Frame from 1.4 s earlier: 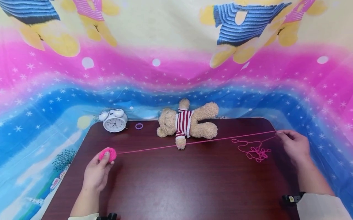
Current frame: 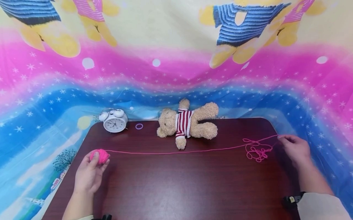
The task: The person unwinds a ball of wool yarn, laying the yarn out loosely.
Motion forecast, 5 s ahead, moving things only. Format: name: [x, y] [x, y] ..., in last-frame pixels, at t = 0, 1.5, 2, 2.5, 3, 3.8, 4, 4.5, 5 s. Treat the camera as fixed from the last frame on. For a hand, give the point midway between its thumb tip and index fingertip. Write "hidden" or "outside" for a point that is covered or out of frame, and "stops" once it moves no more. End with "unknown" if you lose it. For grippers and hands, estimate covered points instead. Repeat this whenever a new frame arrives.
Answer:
pink ball of yarn: [99, 156] [113, 153] [116, 152] [121, 153] [127, 152] [137, 151] [140, 151] [147, 154] [148, 155]
left hand: [97, 151] [109, 147] [114, 146] [120, 147] [126, 146] [137, 145] [141, 146] [148, 149] [150, 150]
right hand: [274, 137] [231, 140] [215, 143] [201, 148] [188, 150] [170, 151] [165, 151] [155, 151] [160, 148]

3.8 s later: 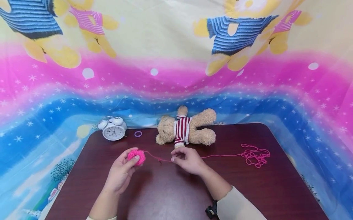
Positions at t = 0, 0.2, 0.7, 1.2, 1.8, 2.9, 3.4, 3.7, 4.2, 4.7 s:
pink ball of yarn: [136, 158] [139, 158] [146, 160] [147, 162] [148, 162] [144, 164] [143, 169] [141, 169] [137, 163] [134, 161]
left hand: [136, 152] [139, 153] [147, 155] [148, 156] [146, 157] [141, 159] [143, 163] [142, 164] [135, 157] [133, 156]
right hand: [169, 157] [164, 157] [154, 157] [159, 154] [171, 144] [199, 133] [207, 128] [212, 126] [222, 127] [233, 128]

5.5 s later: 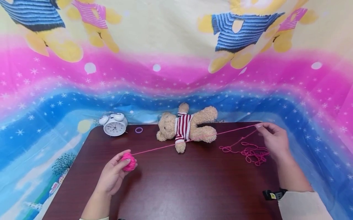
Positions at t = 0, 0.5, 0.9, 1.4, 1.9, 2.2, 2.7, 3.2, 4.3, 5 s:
pink ball of yarn: [129, 162] [119, 158] [113, 160] [104, 162] [92, 162] [85, 163] [95, 160] [105, 156] [127, 153] [139, 152]
left hand: [128, 155] [121, 154] [114, 155] [104, 156] [91, 156] [84, 157] [90, 153] [101, 150] [123, 147] [135, 146]
right hand: [253, 125] [268, 126] [278, 128] [285, 131] [290, 133] [291, 135] [270, 139] [254, 141] [234, 139] [207, 138]

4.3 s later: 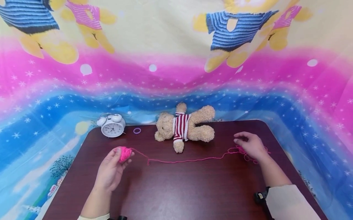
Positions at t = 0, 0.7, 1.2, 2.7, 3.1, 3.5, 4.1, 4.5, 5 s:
pink ball of yarn: [125, 154] [136, 153] [141, 153] [151, 155] [148, 155] [147, 155] [145, 156] [142, 156] [140, 156]
left hand: [121, 148] [132, 147] [138, 147] [148, 148] [145, 149] [143, 149] [140, 151] [138, 151] [136, 152]
right hand: [232, 138] [205, 138] [188, 142] [155, 156] [160, 154] [168, 152] [180, 147] [187, 145] [196, 143]

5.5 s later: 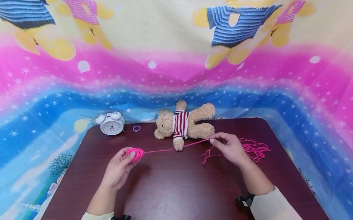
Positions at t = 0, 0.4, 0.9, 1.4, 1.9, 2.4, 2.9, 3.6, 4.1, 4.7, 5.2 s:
pink ball of yarn: [135, 155] [132, 155] [128, 155] [124, 156] [117, 156] [110, 156] [105, 157] [92, 156] [95, 158] [100, 156] [105, 154]
left hand: [132, 151] [130, 150] [126, 151] [121, 151] [114, 152] [107, 152] [102, 153] [89, 152] [95, 153] [100, 153] [106, 151]
right hand: [207, 139] [217, 138] [232, 138] [247, 138] [259, 136] [272, 135] [284, 136] [296, 136] [275, 137] [253, 140] [245, 140]

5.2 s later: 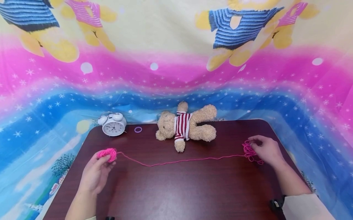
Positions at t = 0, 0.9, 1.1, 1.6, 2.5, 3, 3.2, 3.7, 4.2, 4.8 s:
pink ball of yarn: [107, 155] [120, 150] [124, 148] [130, 147] [147, 149] [152, 151] [153, 151] [152, 152] [149, 151] [144, 152]
left hand: [107, 152] [119, 147] [123, 146] [130, 144] [145, 146] [151, 147] [152, 148] [150, 149] [147, 149] [142, 149]
right hand: [247, 141] [221, 137] [213, 138] [199, 142] [167, 151] [159, 152] [160, 151] [167, 146] [178, 141] [194, 135]

